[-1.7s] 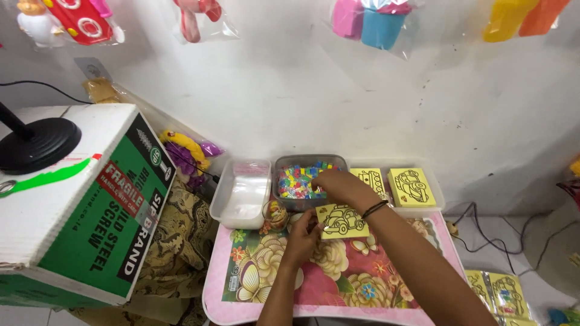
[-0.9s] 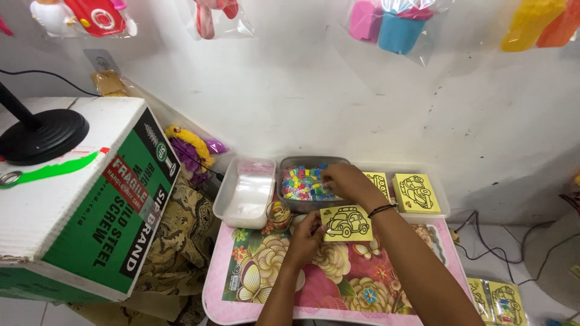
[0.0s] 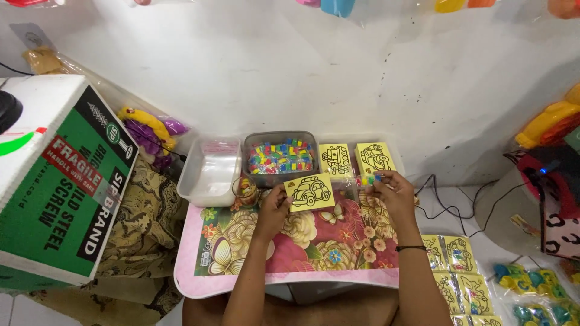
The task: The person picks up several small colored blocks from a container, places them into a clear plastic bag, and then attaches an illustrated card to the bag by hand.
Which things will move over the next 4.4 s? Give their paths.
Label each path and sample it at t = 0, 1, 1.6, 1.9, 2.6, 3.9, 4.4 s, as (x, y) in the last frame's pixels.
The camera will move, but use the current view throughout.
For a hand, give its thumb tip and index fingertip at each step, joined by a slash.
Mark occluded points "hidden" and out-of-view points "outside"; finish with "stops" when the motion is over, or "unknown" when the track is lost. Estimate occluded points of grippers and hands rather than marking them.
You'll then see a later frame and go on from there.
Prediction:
yellow car card in clear plastic bag: (310, 193) (315, 197) (321, 208) (320, 206) (319, 210) (320, 211) (315, 205)
bunch of small colored blocks: (366, 181) (328, 189) (325, 201) (318, 197) (316, 199) (313, 199) (306, 192)
left hand: (290, 196)/(295, 189) (294, 200)/(299, 190) (299, 207)/(304, 196) (299, 201)/(305, 192) (303, 205)/(306, 202) (304, 204)/(305, 208) (298, 199)/(302, 194)
right hand: (375, 182)/(376, 173) (341, 192)/(343, 187) (334, 209)/(333, 202) (324, 198)/(332, 201) (330, 200)/(333, 195) (323, 203)/(324, 202) (328, 198)/(336, 205)

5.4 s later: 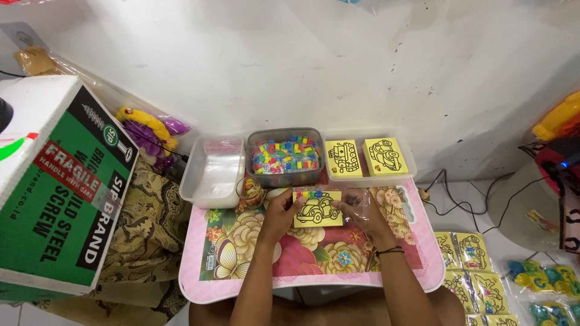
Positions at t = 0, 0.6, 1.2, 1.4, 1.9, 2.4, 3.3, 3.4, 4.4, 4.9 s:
yellow car card in clear plastic bag: (318, 208) (317, 208) (318, 209) (317, 209) (316, 207) (317, 207) (315, 205) (315, 204) (309, 209) (306, 206)
left hand: (301, 197)/(305, 201) (303, 197)/(301, 193) (302, 197)/(305, 203) (301, 197)/(305, 201) (299, 194)/(304, 195) (301, 194)/(306, 198) (297, 194)/(303, 193) (296, 193)/(302, 192) (288, 197)/(292, 200) (286, 198)/(291, 195)
right hand: (334, 205)/(339, 208) (332, 204)/(335, 205) (331, 205)/(337, 207) (331, 204)/(340, 209) (334, 201)/(339, 207) (332, 202)/(341, 210) (344, 192)/(345, 198) (361, 185)/(357, 194) (273, 194)/(249, 185) (261, 196)/(253, 192)

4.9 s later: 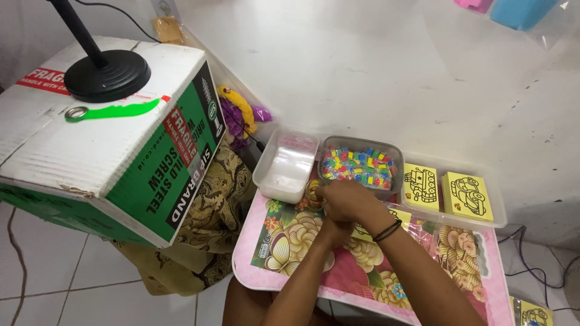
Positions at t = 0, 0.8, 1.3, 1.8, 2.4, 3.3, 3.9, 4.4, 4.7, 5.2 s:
left hand: (352, 213)/(358, 212) (360, 212)/(360, 221) (366, 215)/(365, 217) (364, 215)/(368, 216) (364, 214)/(368, 212) (368, 211)/(373, 213) stops
right hand: (330, 205)/(321, 198) (327, 195)/(318, 191) (428, 194)/(431, 191) (450, 232)/(452, 230) (446, 238)/(446, 235) (426, 261)/(431, 252) (429, 256)/(430, 251) (441, 242)/(434, 239) (449, 239)/(447, 237) (444, 240)/(445, 237)

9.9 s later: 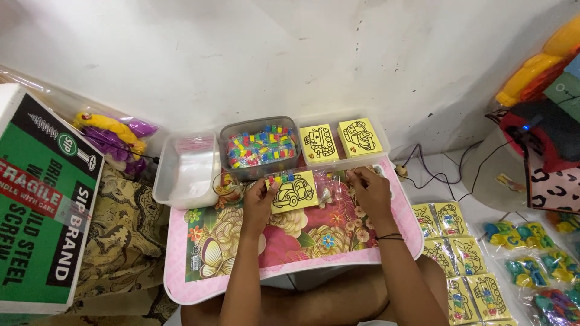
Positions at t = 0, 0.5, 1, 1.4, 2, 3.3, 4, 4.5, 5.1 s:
yellow car card in clear plastic bag: (294, 191) (293, 192) (293, 191) (293, 192) (288, 188) (295, 196) (305, 196) stops
bunch of small colored blocks: (282, 179) (282, 179) (282, 179) (282, 179) (277, 177) (286, 184) (298, 190) stops
left hand: (274, 184)/(280, 182) (274, 184)/(280, 182) (273, 184)/(280, 182) (273, 183)/(279, 180) (270, 179)/(277, 187) (278, 186)/(283, 183) (294, 200)/(291, 185) stops
right hand: (350, 174)/(350, 179) (348, 179)/(353, 183) (347, 179)/(352, 185) (349, 173)/(350, 181) (341, 179)/(335, 175) (316, 193)/(314, 186) (315, 194)/(313, 190) (317, 202)/(313, 197) (316, 202)/(312, 198)

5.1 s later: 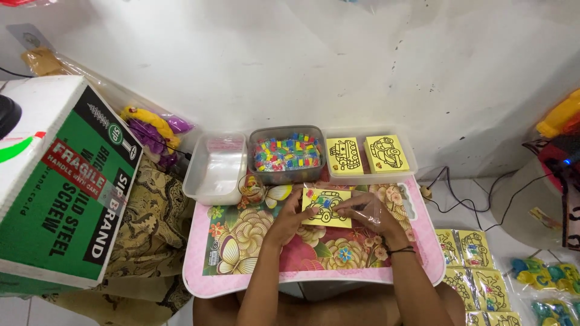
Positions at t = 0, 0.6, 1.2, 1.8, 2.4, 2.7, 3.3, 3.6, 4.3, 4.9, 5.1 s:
yellow car card in clear plastic bag: (326, 207) (327, 208) (326, 208) (326, 207) (328, 207) (325, 203) (319, 195) (332, 200) (341, 206) (336, 210) (334, 210)
bunch of small colored blocks: (321, 201) (322, 202) (320, 201) (320, 202) (320, 202) (318, 198) (313, 193) (325, 201) (336, 214) (334, 217) (332, 218)
left hand: (316, 211)/(314, 193) (315, 210)/(314, 194) (316, 210)/(312, 193) (315, 208)/(313, 192) (315, 207)/(314, 193) (312, 204)/(310, 190) (307, 200)/(301, 190) (327, 211)/(314, 201) (324, 205)/(320, 192) (322, 211)/(323, 200) (323, 211)/(324, 200)
right hand: (340, 214)/(336, 209) (339, 209)/(334, 206) (340, 205)/(334, 200) (333, 211)/(332, 202) (334, 213)/(333, 206) (380, 188)/(364, 196) (389, 179)/(370, 193) (351, 201)/(353, 208) (357, 198)/(358, 201) (350, 201)/(349, 197) (350, 201)/(349, 197)

